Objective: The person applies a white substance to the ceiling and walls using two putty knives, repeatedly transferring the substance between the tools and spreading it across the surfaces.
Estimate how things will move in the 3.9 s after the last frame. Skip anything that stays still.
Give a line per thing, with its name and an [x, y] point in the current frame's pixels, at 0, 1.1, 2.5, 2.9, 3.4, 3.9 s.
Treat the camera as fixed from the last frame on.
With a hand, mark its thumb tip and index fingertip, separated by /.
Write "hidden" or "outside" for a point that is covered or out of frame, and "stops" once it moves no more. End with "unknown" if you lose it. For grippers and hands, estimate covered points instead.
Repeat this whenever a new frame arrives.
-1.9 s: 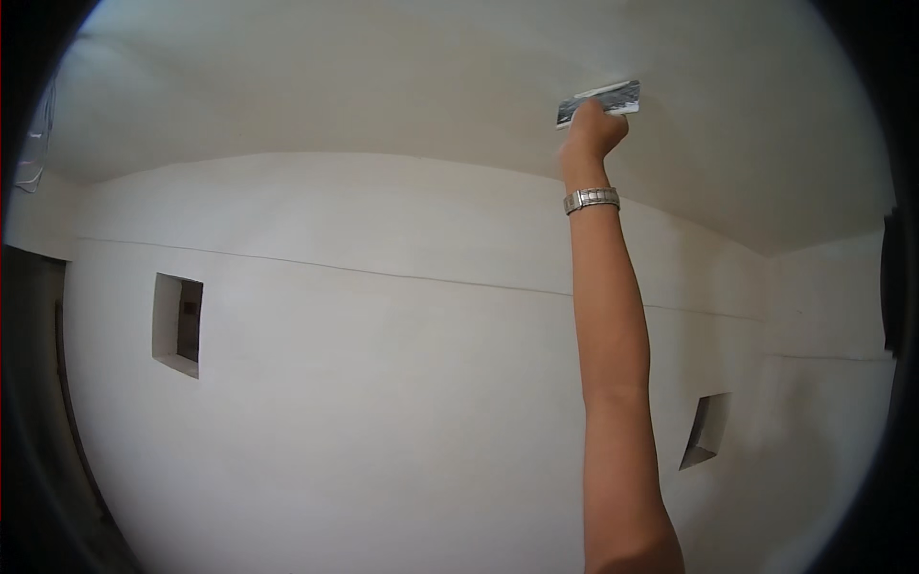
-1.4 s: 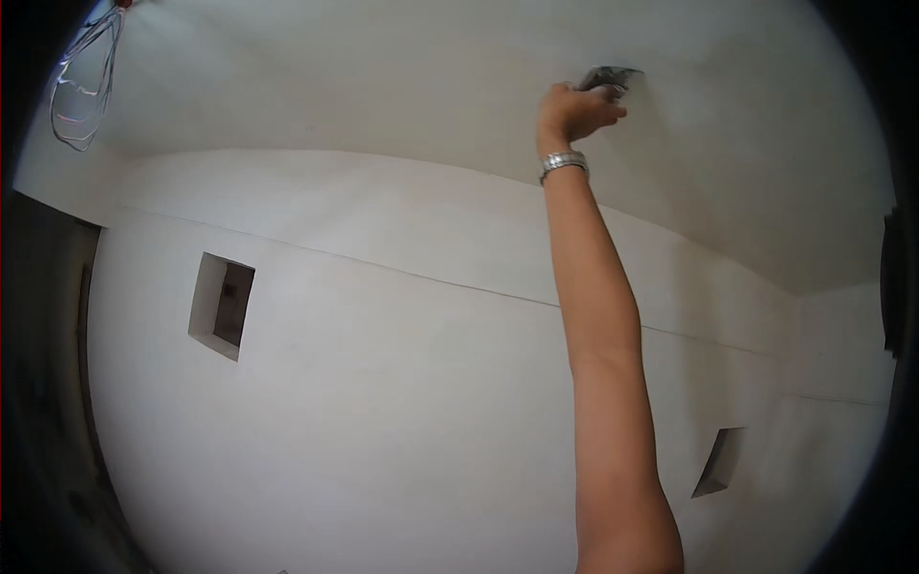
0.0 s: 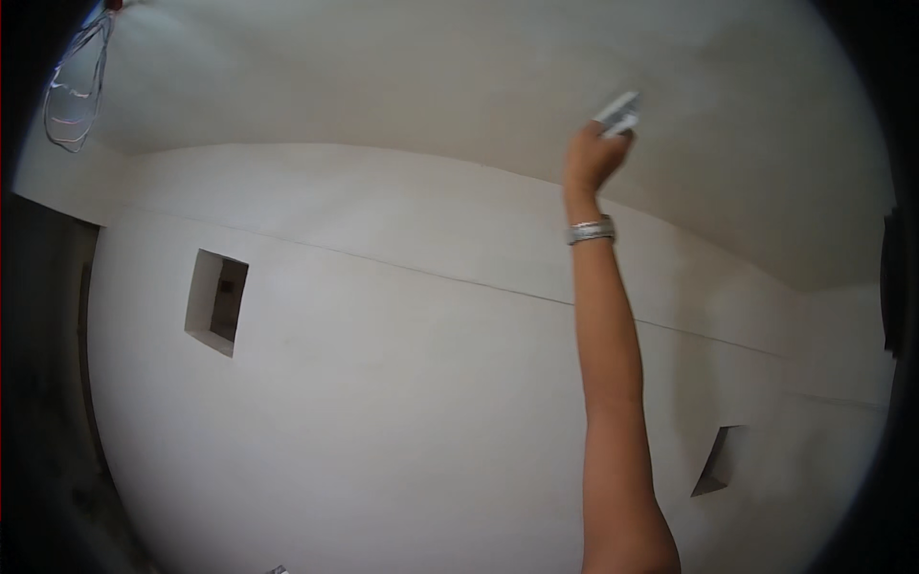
metal putty knife: [617, 113] [681, 127] [659, 45] [608, 2] [614, 37] [678, 48]
metal putty knife: [279, 570] hidden [293, 556] [283, 560] [291, 564] hidden
left hand: outside outside [275, 572]/outside outside outside outside
right hand: [598, 124]/[609, 118] [670, 128]/[674, 126] [637, 54]/[654, 44] [606, 34]/[642, 23] [635, 69]/[651, 45] [648, 65]/[682, 61]

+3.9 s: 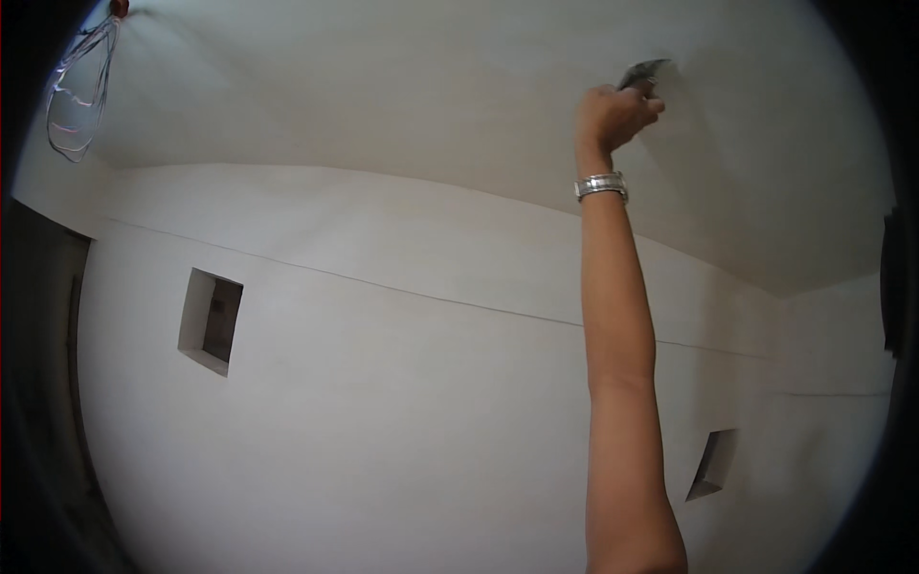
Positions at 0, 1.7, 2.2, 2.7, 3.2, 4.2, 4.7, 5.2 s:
metal putty knife: [642, 75] [370, 479] outside [680, 270] [717, 184] [533, 561] outside outside
right hand: [613, 93]/[646, 86] [407, 494]/[364, 464] outside [677, 281]/[668, 284] [704, 189]/[713, 183] outside/[515, 568] outside outside

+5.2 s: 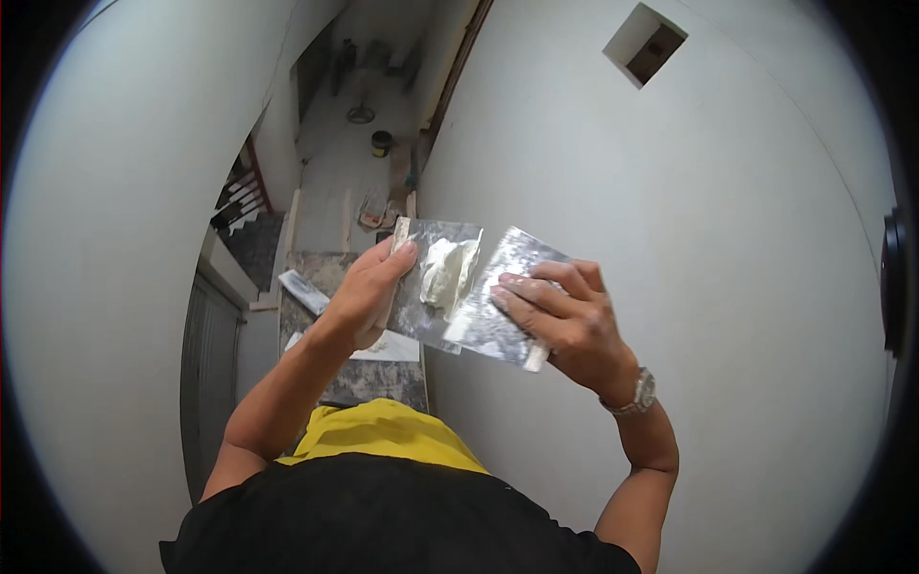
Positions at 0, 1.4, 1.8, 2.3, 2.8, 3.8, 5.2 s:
metal putty knife: [435, 281] hidden hidden hidden hidden [467, 297] hidden

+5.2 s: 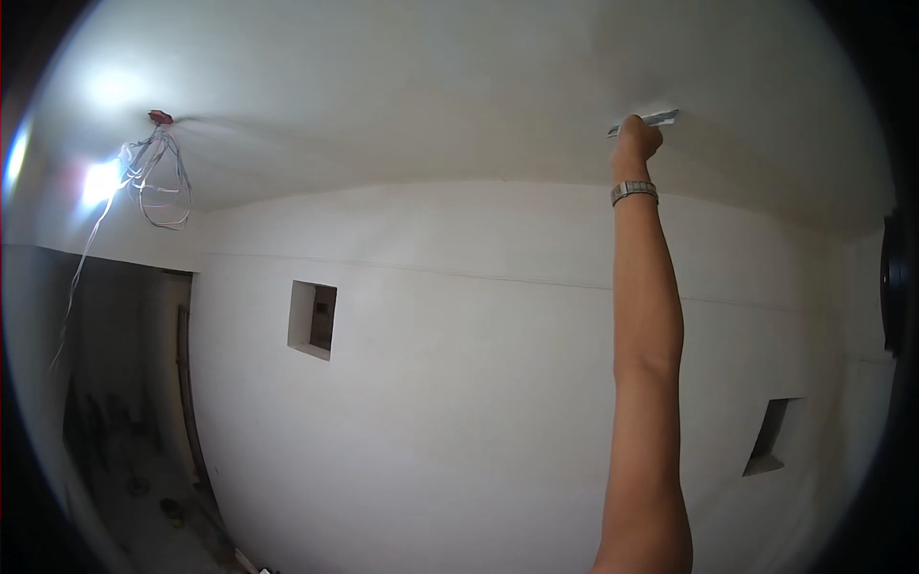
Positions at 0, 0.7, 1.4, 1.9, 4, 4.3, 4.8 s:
metal putty knife: [646, 121] [614, 118] [548, 52] [618, 193] [627, 156] [489, 190] outside
metal putty knife: hidden hidden hidden hidden [292, 538] [334, 567] outside
left hand: outside outside outside outside outside/[308, 573] [307, 568]/[316, 556] outside
right hand: [632, 121]/[634, 122] [594, 115]/[590, 119] [533, 74]/[542, 72] [611, 198]/[608, 197] [612, 163]/[628, 155] [482, 207]/[485, 202] outside

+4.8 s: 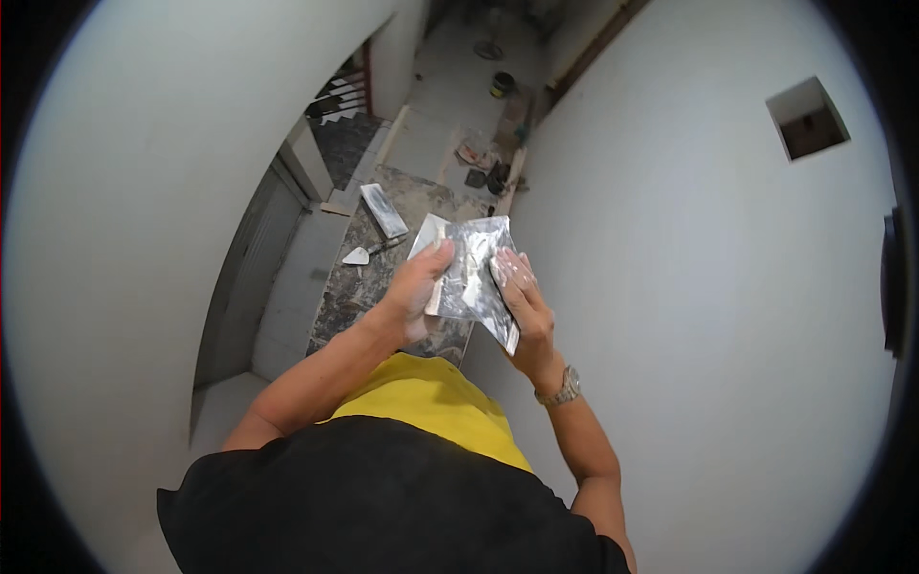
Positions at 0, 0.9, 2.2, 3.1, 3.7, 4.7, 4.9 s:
metal putty knife: [495, 298] [576, 420] [543, 550] outside outside outside outside
metal putty knife: [464, 268] [551, 385] [572, 530] [462, 553] outside outside outside
left hand: [450, 242]/[476, 245] [553, 353]/[566, 366] [550, 523]/[574, 540] [478, 563]/[459, 561] outside outside outside
right hand: [491, 305]/[494, 266] [574, 427]/[600, 412] [538, 564]/[547, 556] outside outside outside outside

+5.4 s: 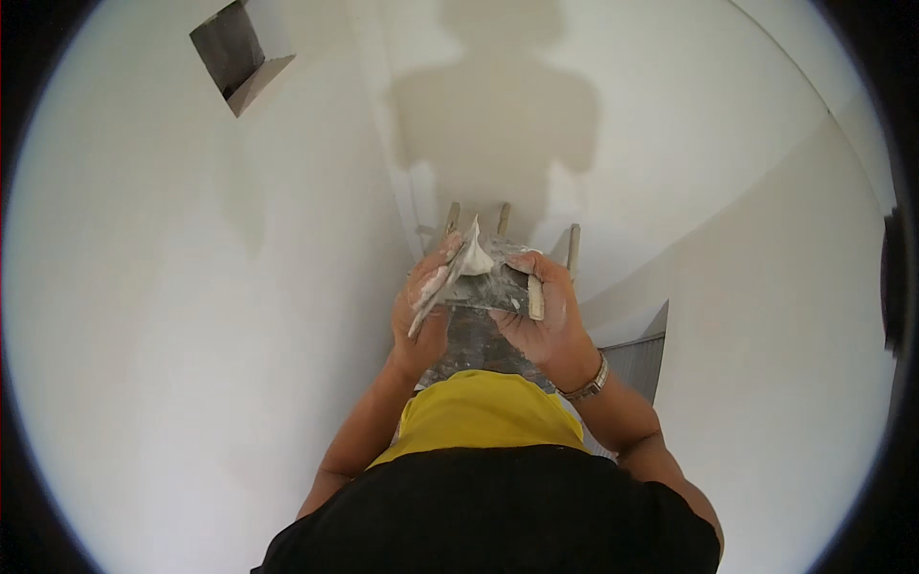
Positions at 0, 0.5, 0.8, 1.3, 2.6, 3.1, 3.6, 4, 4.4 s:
metal putty knife: [495, 278] [495, 252] [487, 255] [509, 262] [584, 240] [608, 220] [564, 169] [530, 136] [534, 121]
metal putty knife: [442, 280] [400, 288] [438, 291] [436, 289] [539, 235] [566, 222] [477, 218] [463, 189] [486, 188]
left hand: [448, 292]/[446, 272] [401, 310]/[402, 295] [398, 288]/[421, 272] [390, 285]/[409, 262] [519, 225]/[534, 223] [548, 225]/[556, 212] [496, 237]/[487, 224] [478, 194]/[475, 190] [475, 188]/[467, 197]
right hand: [521, 255]/[499, 246] [521, 245]/[511, 235] [490, 276]/[483, 244] [520, 278]/[499, 246] [589, 246]/[585, 237] [616, 235]/[609, 212] [590, 158]/[580, 160] [545, 112]/[537, 114] [541, 121]/[537, 119]

